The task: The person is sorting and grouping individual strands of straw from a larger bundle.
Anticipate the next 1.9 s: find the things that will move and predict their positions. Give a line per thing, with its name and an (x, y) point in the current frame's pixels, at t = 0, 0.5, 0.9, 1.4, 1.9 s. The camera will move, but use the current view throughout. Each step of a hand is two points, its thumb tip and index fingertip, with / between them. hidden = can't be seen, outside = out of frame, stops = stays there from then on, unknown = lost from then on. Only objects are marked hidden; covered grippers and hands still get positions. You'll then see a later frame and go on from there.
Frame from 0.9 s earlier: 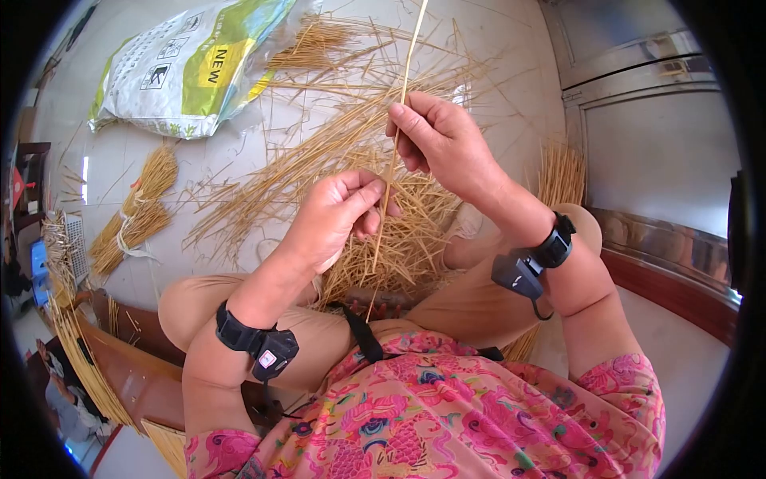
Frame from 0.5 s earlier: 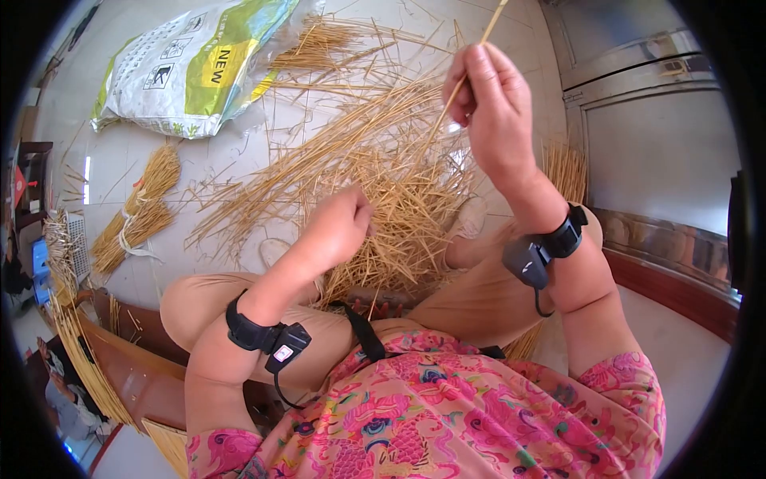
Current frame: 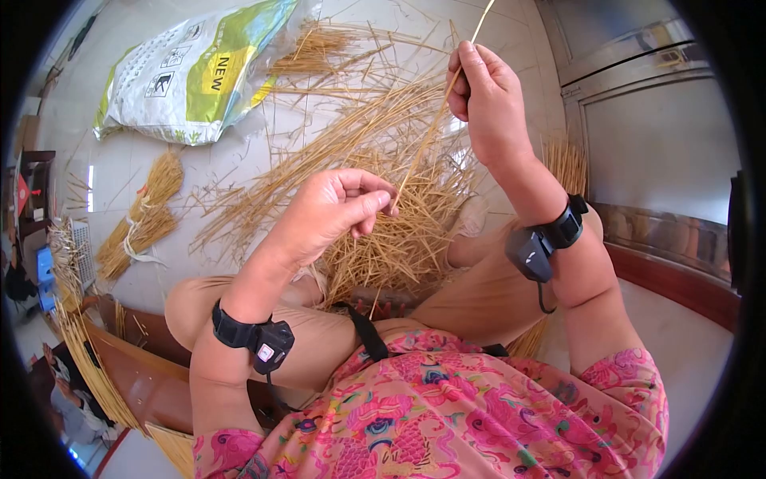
long golden straw strand: (448, 93) (432, 96) (428, 98) stops
left hand: (385, 196)/(394, 195) (384, 201)/(385, 197) (376, 197)/(379, 191) (371, 198)/(374, 193) (377, 198)/(384, 198)
right hand: (465, 45)/(452, 72) (444, 50)/(435, 78) (444, 50)/(433, 76) (440, 53)/(430, 79) (455, 43)/(437, 66)

